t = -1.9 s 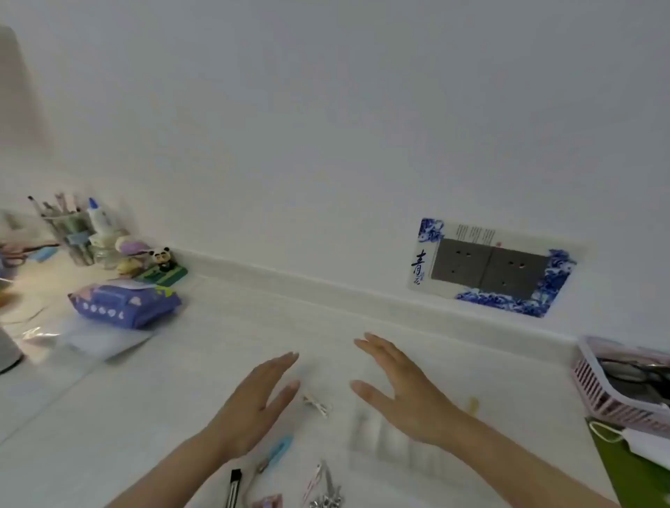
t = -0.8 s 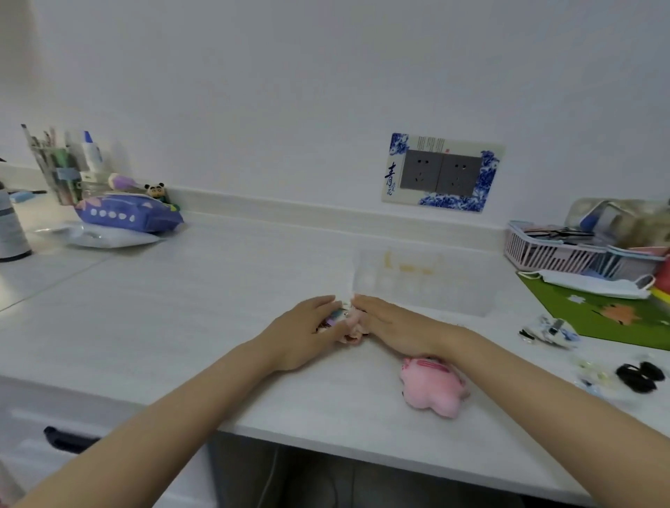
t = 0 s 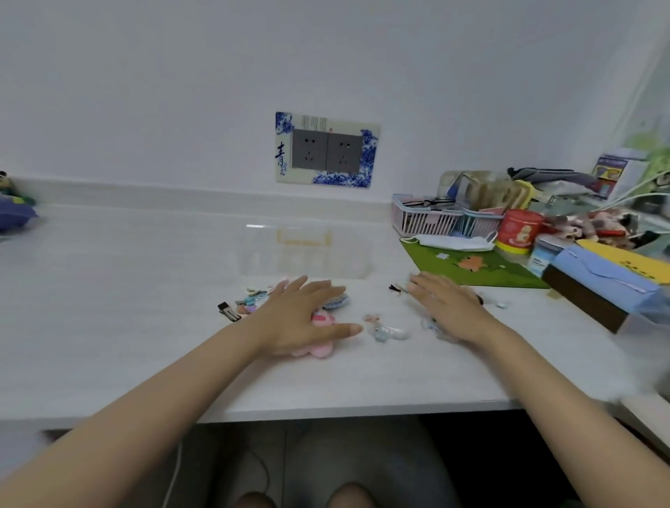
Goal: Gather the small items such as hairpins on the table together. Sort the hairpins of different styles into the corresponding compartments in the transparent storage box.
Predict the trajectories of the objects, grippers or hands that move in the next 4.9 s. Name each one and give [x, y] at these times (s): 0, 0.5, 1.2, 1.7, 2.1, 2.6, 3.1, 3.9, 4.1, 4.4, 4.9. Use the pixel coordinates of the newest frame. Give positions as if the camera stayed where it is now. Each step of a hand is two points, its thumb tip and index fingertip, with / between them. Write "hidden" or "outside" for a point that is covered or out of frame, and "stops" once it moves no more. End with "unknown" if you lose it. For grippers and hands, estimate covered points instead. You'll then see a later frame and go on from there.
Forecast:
blue and white patterned bow clip: hidden hidden hidden hidden hidden [343, 277] [327, 223] [355, 233] [352, 229] [352, 231] [354, 236]
blue and white patterned bow clip: [373, 276] [373, 276] [360, 294] [325, 290] [309, 288] [310, 290] [310, 291] [310, 291] [310, 291] [310, 291] [315, 283]
black claw clip: hidden hidden hidden [360, 313] [344, 303] [346, 308] stops
floral bow clip with purple clasp: hidden hidden hidden [262, 314] [266, 326] [270, 340] stops
clear hair clip with pink star: hidden [395, 346] [390, 347] [369, 349] [352, 350] stops
left hand: [357, 330]/[348, 287] [369, 322]/[354, 277] [364, 324]/[348, 287] [297, 331]/[283, 276] [318, 340]/[303, 277] [335, 281]/[344, 285] [334, 243]/[333, 240] [324, 238]/[325, 235] [321, 242]/[325, 240] [324, 246]/[325, 239] [324, 295]/[312, 281]
right hand: [410, 287]/[407, 277] [392, 268]/[376, 262] [368, 297]/[364, 285] [339, 349]/[340, 284] [327, 299]/[318, 278] [338, 264]/[347, 283] [340, 217]/[339, 222] [346, 227]/[351, 228] [352, 219]/[350, 242] [351, 230]/[352, 250] [319, 272]/[324, 285]

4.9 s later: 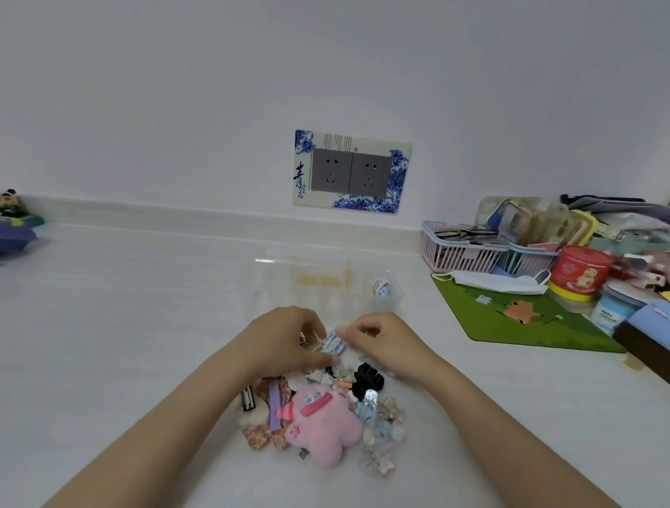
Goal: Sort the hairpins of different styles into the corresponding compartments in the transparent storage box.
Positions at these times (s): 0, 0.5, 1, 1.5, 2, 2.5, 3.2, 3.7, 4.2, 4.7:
blue and white patterned bow clip: [330, 342] [351, 301] [389, 271] [382, 280] [383, 283] stops
small pale blue and white hair clip: [382, 365] [382, 365] [382, 365] [382, 365] [382, 365] [382, 363] [369, 297] [358, 283] hidden hidden
left hand: [341, 359]/[326, 337] [356, 305]/[337, 304] [356, 271]/[357, 271] [342, 303]/[339, 292] [341, 305]/[340, 291] [370, 338]/[380, 345] [365, 316]/[359, 307] [329, 292]/[330, 278] [362, 351]/[363, 349] [366, 369]/[367, 350]
right hand: [336, 328]/[341, 344] [370, 285]/[372, 271] [392, 276]/[395, 256] [380, 287]/[373, 286] [374, 283]/[369, 288] [392, 377]/[389, 361] [373, 294]/[374, 279] [356, 267]/[358, 264] [370, 362]/[372, 361] [366, 357]/[367, 361]

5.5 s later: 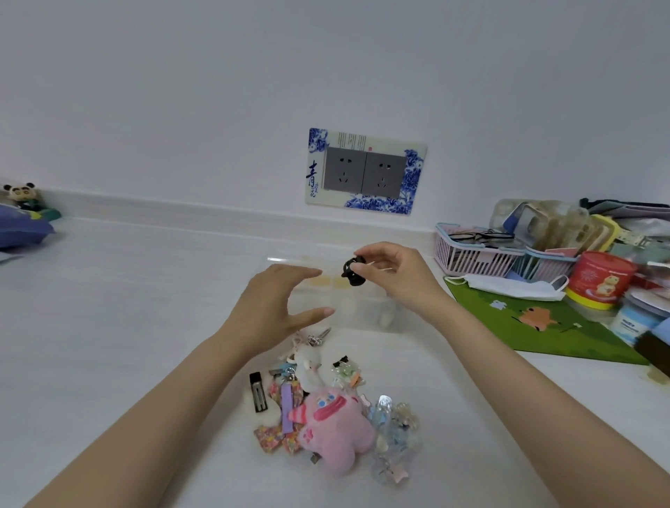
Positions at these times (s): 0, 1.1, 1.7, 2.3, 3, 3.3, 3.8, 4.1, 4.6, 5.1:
black claw clip: [354, 270] [344, 311] stops
tiny pale green clip: [347, 372] hidden [355, 353] [355, 273] hidden hidden hidden hidden hidden hidden
tiny black clip: [340, 361] hidden hidden [323, 288] [338, 314] [335, 274] hidden hidden hidden hidden
tiny orange and clear clip: [355, 381] [355, 381] [355, 381] [355, 381] [349, 371] [365, 335] [362, 341] [368, 287] [350, 264] hidden
left hand: [333, 308]/[323, 270] [351, 369]/[349, 364] [338, 354]/[336, 352] [323, 290]/[320, 291] [340, 320]/[340, 310] [336, 279]/[334, 276] [340, 274]/[339, 273] [312, 296]/[322, 285] [320, 302]/[324, 282] [334, 446]/[351, 397]
right hand: [352, 266]/[353, 255] [365, 343]/[362, 340] [353, 347]/[352, 349] [353, 272]/[351, 272] [348, 370]/[353, 367] [364, 337]/[368, 333] [364, 343]/[363, 333] [369, 288]/[369, 285] [350, 265]/[347, 264] [367, 368]/[368, 365]

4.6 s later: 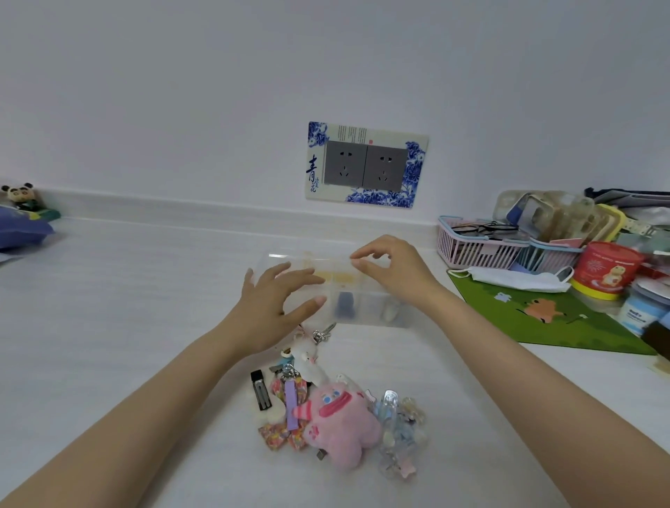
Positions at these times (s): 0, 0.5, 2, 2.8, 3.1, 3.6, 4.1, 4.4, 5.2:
pink plush starfish hair clip: [341, 423] [344, 423] [278, 262] [261, 285] [272, 282] stops
white plush hair clip: [308, 360] [308, 360] [308, 360] [308, 360] [308, 360] [310, 369] [323, 336] [392, 263] [383, 273]
left hand: [323, 297]/[326, 278] [341, 443]/[356, 393] [274, 303]/[270, 251] [277, 299]/[282, 278] [318, 364]/[312, 332] [313, 380]/[310, 343] [326, 351]/[321, 310] [338, 284]/[340, 258] [332, 316]/[337, 285]
right hand: [353, 260]/[350, 259] [373, 364]/[374, 361] [266, 256]/[288, 242] [297, 272]/[289, 271] [328, 339]/[328, 340] [311, 361]/[312, 343] [321, 339]/[320, 322] [392, 255]/[400, 232] [375, 264]/[375, 251]

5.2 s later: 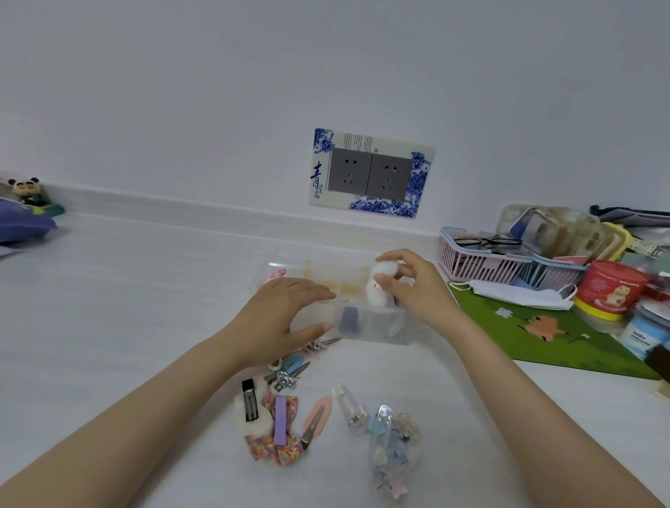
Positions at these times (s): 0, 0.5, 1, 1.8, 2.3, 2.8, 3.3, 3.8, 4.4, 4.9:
white plush hair clip: [382, 284] [379, 294] [378, 318] stops
cream fluffy clip with dark metal clasp: [251, 408] [251, 408] [251, 408] [249, 405] [290, 339] [401, 274] [380, 292] [376, 301] [380, 301] hidden
floral bow clip with purple clasp: [277, 428] [277, 428] [277, 428] [277, 428] [277, 428] [277, 428] [277, 428] [277, 428] [291, 382] [371, 303]
left hand: [329, 325]/[336, 294] [323, 323]/[331, 291] [324, 321]/[332, 290] [266, 426]/[257, 382] [293, 325]/[289, 313] [356, 261]/[352, 273] [358, 327]/[361, 290] [359, 330]/[357, 286] [298, 396]/[304, 388] [364, 272]/[366, 279]
right hand: [375, 273]/[376, 260] [370, 283]/[365, 276] [371, 283]/[377, 308] [321, 357]/[313, 359] [318, 353]/[315, 319] [398, 274]/[404, 266] [372, 284]/[374, 279] [372, 295]/[369, 295] [344, 343]/[333, 342] [372, 309]/[389, 294]

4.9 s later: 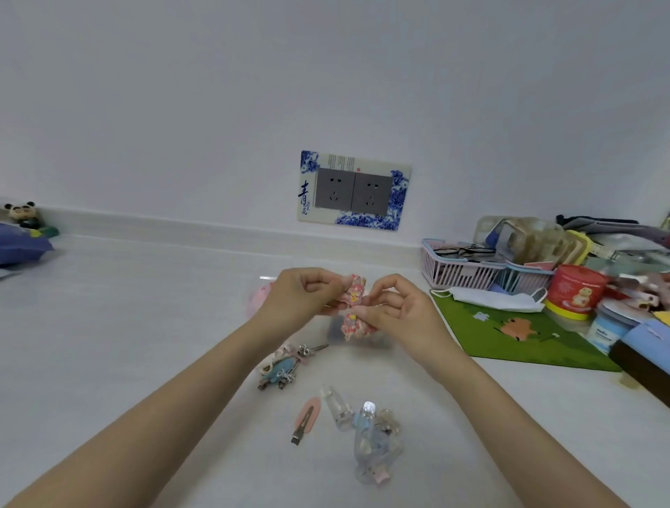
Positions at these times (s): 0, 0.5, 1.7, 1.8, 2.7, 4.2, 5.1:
floral bow clip with purple clasp: [354, 308] [364, 294] [365, 301] [364, 300] [364, 306] stops
clear whitish snap clip: [338, 407] [338, 407] [338, 407] [338, 407] [338, 407] [338, 407] [329, 387]
clear hair clip with pink star: [376, 471] [376, 471] [376, 471] [376, 471] [376, 471] [376, 471] [371, 412]
left hand: [347, 280]/[349, 287] [343, 309]/[348, 291] [349, 294]/[356, 296] [345, 293]/[356, 295] [377, 450]/[365, 401] [308, 333]/[314, 322] [328, 397]/[325, 386]
right hand: [355, 313]/[370, 299] [359, 291]/[373, 297] [379, 287]/[358, 307] [377, 289]/[358, 306] [362, 414]/[366, 406] [320, 278]/[314, 278] [354, 437]/[345, 411]

